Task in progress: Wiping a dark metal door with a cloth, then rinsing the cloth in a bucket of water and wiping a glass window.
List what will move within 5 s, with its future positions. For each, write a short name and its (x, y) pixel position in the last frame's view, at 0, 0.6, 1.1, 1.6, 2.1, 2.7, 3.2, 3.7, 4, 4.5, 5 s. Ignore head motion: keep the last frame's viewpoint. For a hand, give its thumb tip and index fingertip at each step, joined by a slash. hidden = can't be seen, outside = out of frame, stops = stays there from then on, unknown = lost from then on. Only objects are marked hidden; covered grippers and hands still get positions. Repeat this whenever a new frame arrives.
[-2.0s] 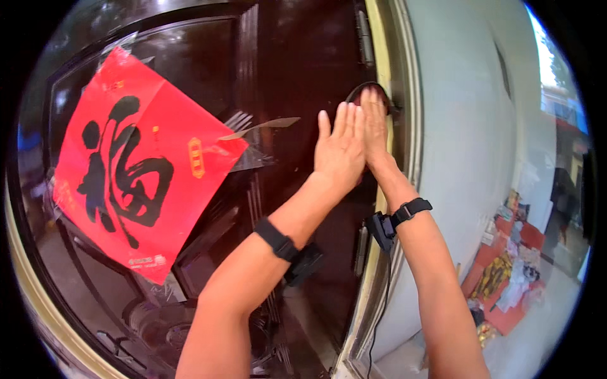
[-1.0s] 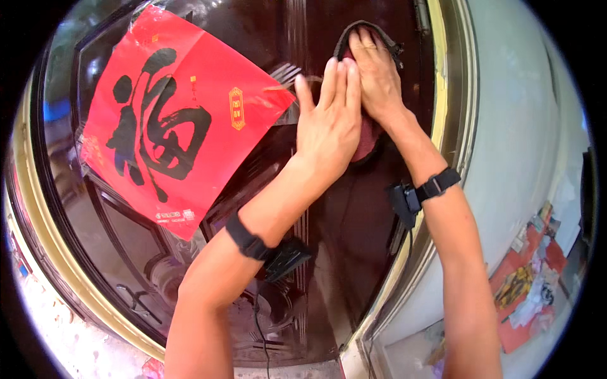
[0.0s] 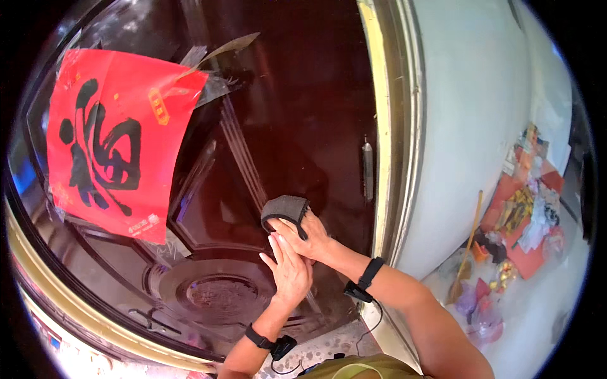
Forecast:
maroon and gray cleaning cloth: (286, 216) (346, 185) (393, 48) (395, 209) (397, 170) (384, 277) (377, 293) (392, 287) (369, 303) (310, 340) outside
left hand: (305, 254)/(283, 231) (329, 225)/(329, 195) (393, 105)/(379, 60) (394, 249)/(383, 217) (397, 213)/(380, 178) (392, 300)/(379, 282) (382, 308)/(383, 296) (382, 280)/(390, 269) (365, 288)/(370, 286) (296, 331)/(297, 334) outside
right hand: (276, 222)/(268, 209) (330, 193)/(337, 171) (379, 49)/(379, 23) (386, 208)/(386, 194) (385, 176)/(388, 154) (383, 288)/(381, 277) (380, 305)/(381, 304) (402, 267)/(403, 256) (387, 283)/(392, 271) (312, 325)/(313, 323) outside

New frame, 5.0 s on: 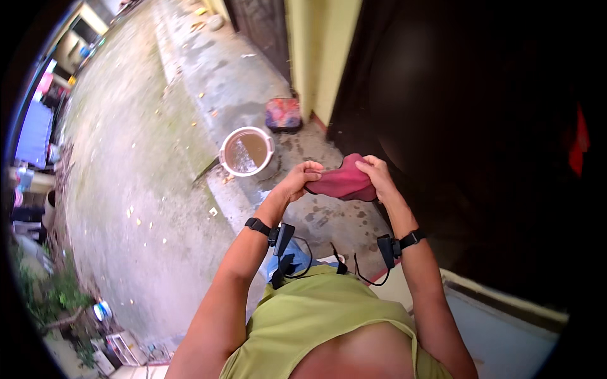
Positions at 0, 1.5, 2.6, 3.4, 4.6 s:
maroon and gray cleaning cloth: (343, 181) (260, 156) (254, 160) (245, 156) (245, 148)
left hand: (321, 173)/(322, 165) (252, 162)/(251, 162) (250, 153)/(251, 159) (239, 157)/(243, 157) (241, 141)/(250, 144)
right hand: (357, 160)/(356, 159) (258, 152)/(257, 150) (260, 156)/(261, 155) (239, 148)/(242, 151) (237, 140)/(238, 140)

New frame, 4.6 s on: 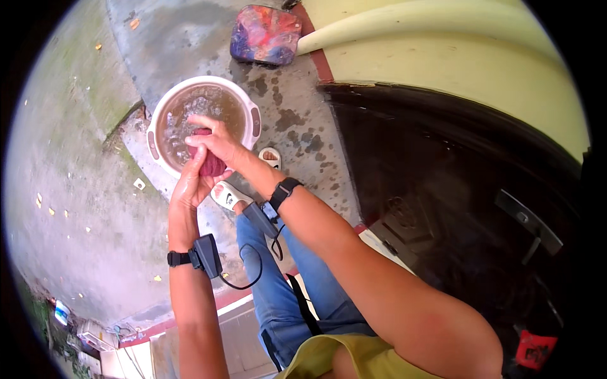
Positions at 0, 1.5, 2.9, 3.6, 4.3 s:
maroon and gray cleaning cloth: (208, 156) (233, 153) (520, 152) (371, 104) (342, 99)
left hand: (199, 142)/(215, 138) (236, 154)/(230, 137) (461, 186)/(452, 157) (378, 116)/(369, 108) (341, 111)/(342, 110)
right hand: (187, 138)/(184, 128) (238, 152)/(233, 129) (519, 171)/(516, 151) (376, 119)/(368, 106) (344, 111)/(339, 100)

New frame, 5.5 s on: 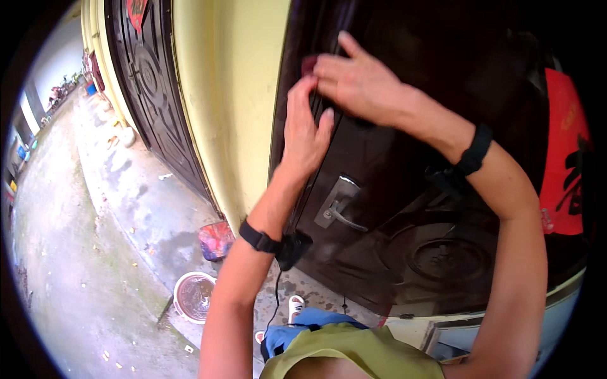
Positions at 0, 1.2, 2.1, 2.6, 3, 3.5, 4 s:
maroon and gray cleaning cloth: (313, 68) (330, 147) (342, 186) (340, 184) (339, 181) (339, 176) (333, 139)
left hand: (328, 111)/(314, 78) (325, 188)/(328, 151) (340, 131)/(342, 151) (334, 131)/(341, 151) (336, 130)/(341, 154) (336, 139)/(340, 153) (312, 170)/(318, 135)
right hand: (336, 90)/(323, 80) (330, 171)/(326, 146) (359, 171)/(351, 156) (354, 167)/(349, 155) (353, 167)/(349, 154) (356, 160)/(351, 144) (318, 150)/(325, 124)

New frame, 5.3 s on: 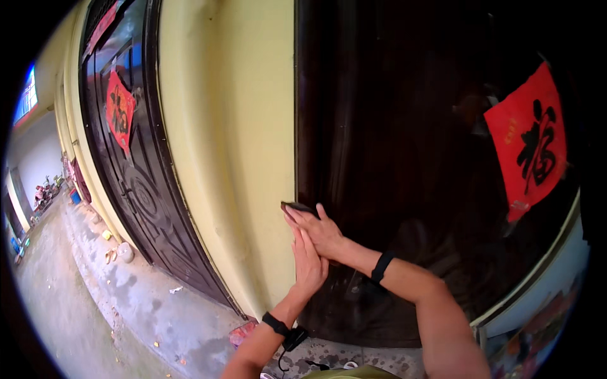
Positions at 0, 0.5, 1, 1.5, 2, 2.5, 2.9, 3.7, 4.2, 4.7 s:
maroon and gray cleaning cloth: (300, 210) (329, 109) (338, 69) (327, 95) (371, 94) outside (505, 54) outside (508, 38) (455, 9)
left hand: (322, 243)/(303, 220) (334, 165)/(329, 123) (333, 97)/(321, 40) (364, 151)/(357, 106) (383, 135)/(380, 98) outside (512, 69)/(514, 47) outside (514, 49)/(517, 35) (468, 18)/(466, 0)
right hand: (299, 223)/(287, 204) (321, 131)/(322, 98) (322, 52)/(321, 25) (321, 103)/(321, 69) (377, 100)/(381, 66) (489, 226)/(500, 193) (534, 141)/(540, 116) (437, 2)/outside (529, 48)/(528, 35) (507, 52)/(503, 49)

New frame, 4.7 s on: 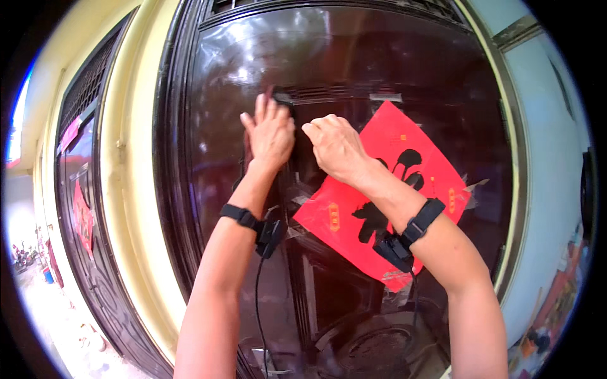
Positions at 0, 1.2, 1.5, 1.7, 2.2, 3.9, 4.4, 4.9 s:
maroon and gray cleaning cloth: (272, 114) (399, 96) (415, 120) (445, 138) (411, 111) (462, 133) (412, 141) (313, 151)
left hand: (288, 115)/(284, 95) (399, 92)/(397, 80) (425, 123)/(418, 100) (451, 146)/(448, 124) (423, 102)/(411, 89) (470, 135)/(468, 111) (422, 105)/(424, 94) (307, 171)/(306, 144)
right hand: (317, 131)/(315, 130) (412, 141)/(418, 106) (443, 160)/(440, 141) (468, 163)/(468, 145) (487, 174)/(488, 154) (471, 130)/(466, 113) (428, 96)/(419, 78) (320, 154)/(318, 140)

